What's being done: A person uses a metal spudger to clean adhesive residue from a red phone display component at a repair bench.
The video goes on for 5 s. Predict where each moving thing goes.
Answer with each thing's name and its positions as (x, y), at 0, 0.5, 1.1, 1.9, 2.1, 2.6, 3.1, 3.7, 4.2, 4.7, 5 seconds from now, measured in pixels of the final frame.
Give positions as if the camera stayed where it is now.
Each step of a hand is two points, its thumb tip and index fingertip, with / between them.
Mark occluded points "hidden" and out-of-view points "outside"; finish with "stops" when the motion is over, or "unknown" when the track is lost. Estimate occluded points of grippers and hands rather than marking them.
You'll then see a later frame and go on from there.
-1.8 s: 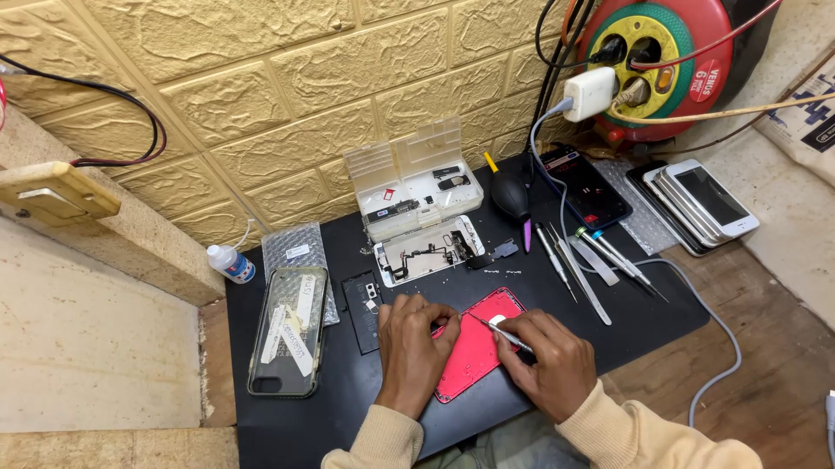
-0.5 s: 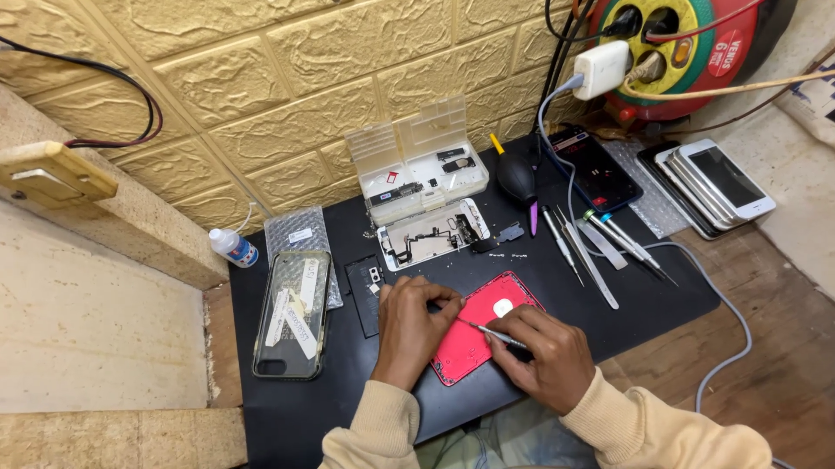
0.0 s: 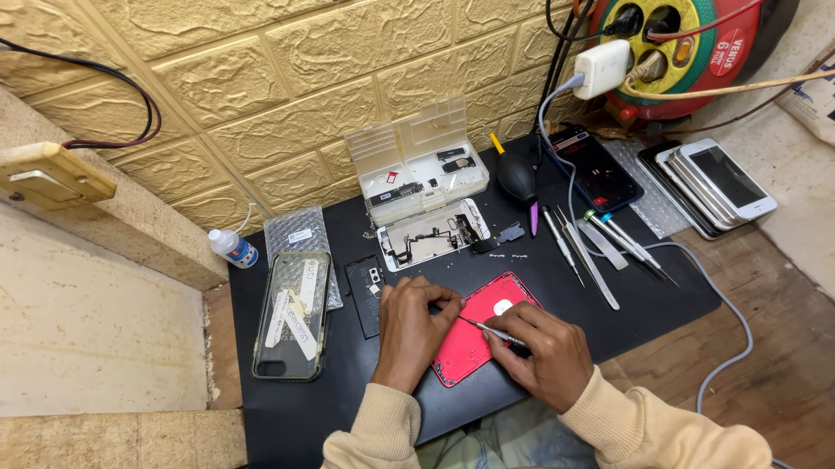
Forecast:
metal spudger: (496, 334) (510, 324) (502, 323) (503, 324) (504, 326) (505, 326) (511, 322) stops
right hand: (487, 330)/(488, 326) (500, 321)/(500, 317) (492, 320)/(494, 317) (494, 324)/(494, 318) (494, 325)/(495, 319) (494, 325)/(495, 319) (505, 318)/(508, 317) stops

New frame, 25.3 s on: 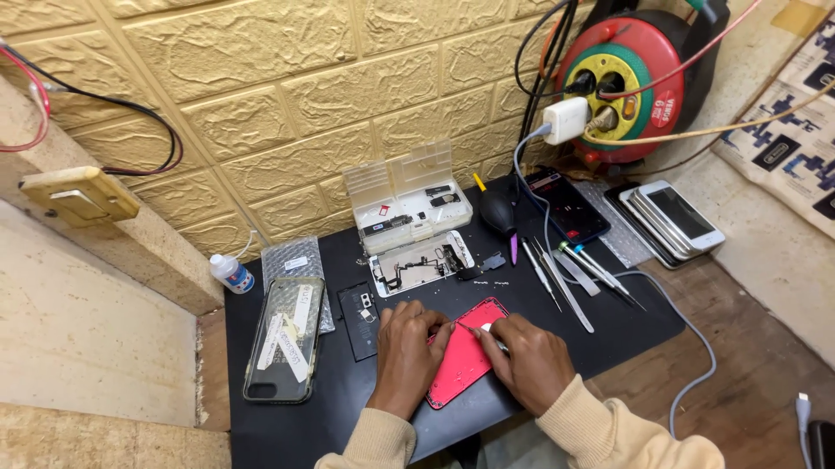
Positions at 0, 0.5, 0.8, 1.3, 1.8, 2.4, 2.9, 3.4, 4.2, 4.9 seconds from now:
metal spudger: (488, 340) (505, 340) (503, 328) (495, 316) stops
left hand: (450, 323)/(447, 326) (444, 325)/(445, 322) (433, 330)/(440, 322) (440, 327)/(442, 327) stops
right hand: (480, 335)/(495, 342) (483, 332)/(497, 339) (486, 320)/(494, 325) (480, 309)/(488, 312) (484, 313)/(492, 321) (477, 311)/(485, 313) stops

